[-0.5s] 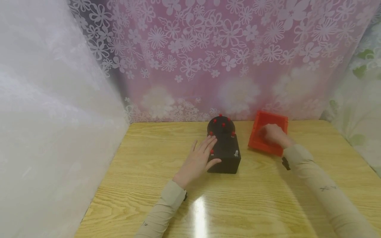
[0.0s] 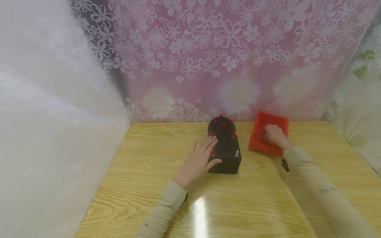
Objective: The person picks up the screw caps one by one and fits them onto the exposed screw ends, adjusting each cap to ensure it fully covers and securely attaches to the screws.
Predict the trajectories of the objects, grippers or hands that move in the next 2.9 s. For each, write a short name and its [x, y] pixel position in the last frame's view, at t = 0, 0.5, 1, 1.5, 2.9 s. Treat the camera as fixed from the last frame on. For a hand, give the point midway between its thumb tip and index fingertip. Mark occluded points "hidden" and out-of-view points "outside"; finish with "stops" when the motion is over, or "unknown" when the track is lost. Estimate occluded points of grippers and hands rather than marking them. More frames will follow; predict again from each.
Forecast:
small red screw cap: hidden [259, 129] [258, 128] [247, 135] [238, 149]
right hand: [266, 137] [261, 129] [261, 128] [250, 134] [240, 147]

